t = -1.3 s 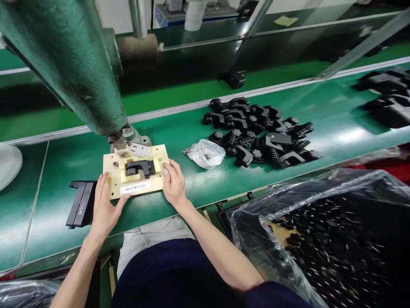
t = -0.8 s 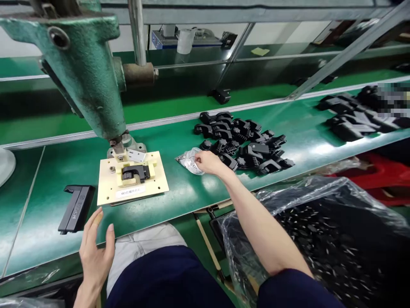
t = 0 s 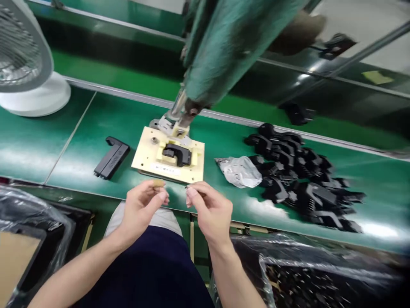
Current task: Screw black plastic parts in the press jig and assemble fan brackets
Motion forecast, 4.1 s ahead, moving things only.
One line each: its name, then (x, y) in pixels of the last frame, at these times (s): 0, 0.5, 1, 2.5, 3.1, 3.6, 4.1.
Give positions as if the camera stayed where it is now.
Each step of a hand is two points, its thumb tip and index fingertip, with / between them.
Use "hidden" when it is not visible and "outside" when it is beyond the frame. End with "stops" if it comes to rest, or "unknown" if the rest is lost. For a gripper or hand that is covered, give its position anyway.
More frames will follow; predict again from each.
small metal screw: (187, 188) (164, 196) (174, 193) (175, 139) stops
left hand: (167, 190)/(165, 185) (169, 187)/(165, 178) (180, 185)/(176, 180) (170, 135)/(174, 120) (169, 138)/(179, 120) (176, 138)/(180, 119) (175, 139)/(192, 118)
right hand: (190, 189)/(187, 192) (168, 200)/(164, 204) (178, 195)/(173, 197) (176, 140)/(173, 143) (179, 136)/(174, 142) (180, 136)/(178, 147) (179, 138)/(175, 145)

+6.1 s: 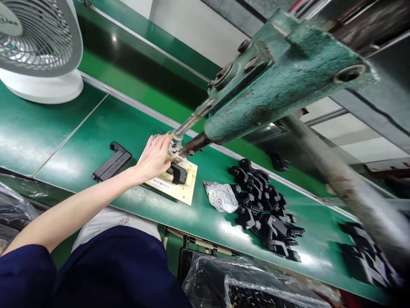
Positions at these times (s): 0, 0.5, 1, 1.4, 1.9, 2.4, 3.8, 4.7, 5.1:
black curved bracket with knob: (177, 173) (177, 173) (177, 173) (187, 176) (168, 199) (175, 200) (174, 218) (160, 200) (162, 191)
black L-shaped plastic housing: (113, 163) (113, 163) (113, 163) (113, 163) (113, 163) (113, 163) (113, 163) (118, 154) (116, 163)
small metal screw: hidden hidden hidden hidden (162, 191) (171, 190) (171, 205) (155, 189) hidden
left hand: (166, 157)/(172, 138) (110, 160)/(107, 140) (104, 171)/(100, 155) (139, 199)/(148, 187) (162, 207)/(149, 175) (146, 186)/(130, 154) (145, 203)/(136, 158) (119, 164)/(112, 148) (120, 161)/(116, 160)

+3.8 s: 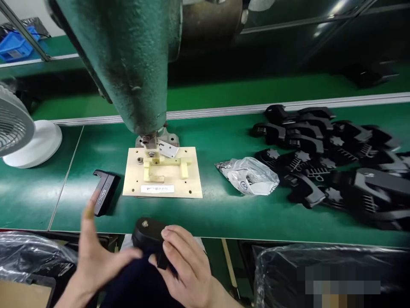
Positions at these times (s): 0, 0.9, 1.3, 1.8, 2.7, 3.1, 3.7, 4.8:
black curved bracket with knob: (154, 239) (152, 214) (154, 202) (153, 204) (169, 239) (166, 269) outside (128, 248)
black L-shaped plastic housing: (104, 192) (105, 181) (97, 193) (89, 203) (91, 243) (92, 249) (97, 249) (98, 259)
small metal screw: (145, 224) (143, 204) hidden hidden hidden hidden hidden hidden
left hand: (122, 230)/(73, 194) (107, 190)/(96, 178) (96, 191)/(99, 189) (89, 202)/(97, 196) (72, 246)/(105, 228) (78, 253)/(105, 236) (79, 257)/(108, 234) (89, 247)/(106, 244)
right hand: (166, 247)/(167, 237) (153, 220)/(148, 203) (152, 211)/(151, 190) (150, 214)/(151, 193) (163, 240)/(157, 230) (156, 281)/(158, 255) outside (121, 262)/(135, 265)

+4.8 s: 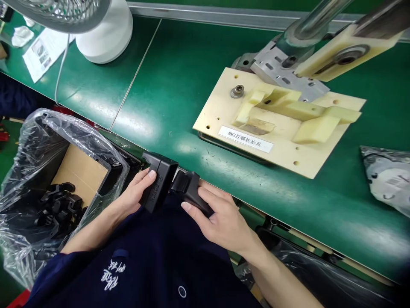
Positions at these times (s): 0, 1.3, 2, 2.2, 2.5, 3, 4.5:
black curved bracket with knob: (192, 190) (162, 203) (169, 197) (170, 188) (172, 178) (180, 188) (164, 159)
black L-shaped plastic housing: (157, 181) (150, 211) (151, 207) (151, 197) (148, 183) (153, 179) (163, 186)
left hand: (156, 169)/(164, 174) (153, 187)/(159, 205) (153, 194)/(158, 200) (151, 189)/(157, 191) (148, 185)/(153, 181) (143, 197)/(139, 173) (150, 160)/(146, 152)
right hand: (185, 198)/(198, 208) (174, 197)/(174, 201) (162, 202)/(169, 199) (163, 193)/(167, 173) (156, 204)/(158, 187) (169, 196)/(170, 192) (174, 192)/(173, 176)

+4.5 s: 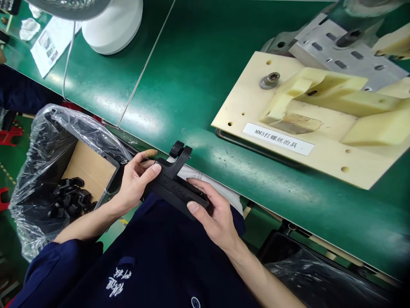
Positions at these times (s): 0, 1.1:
left hand: (162, 162)/(156, 152) (168, 176)/(159, 145)

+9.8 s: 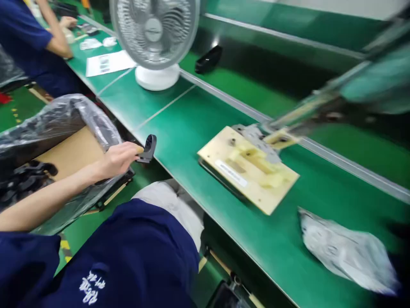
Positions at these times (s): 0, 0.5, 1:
black ribbed plastic clamp piece: (148, 150) (201, 165) (196, 166)
left hand: (138, 157)/(143, 154) (187, 171)/(195, 152) (194, 174)/(200, 152)

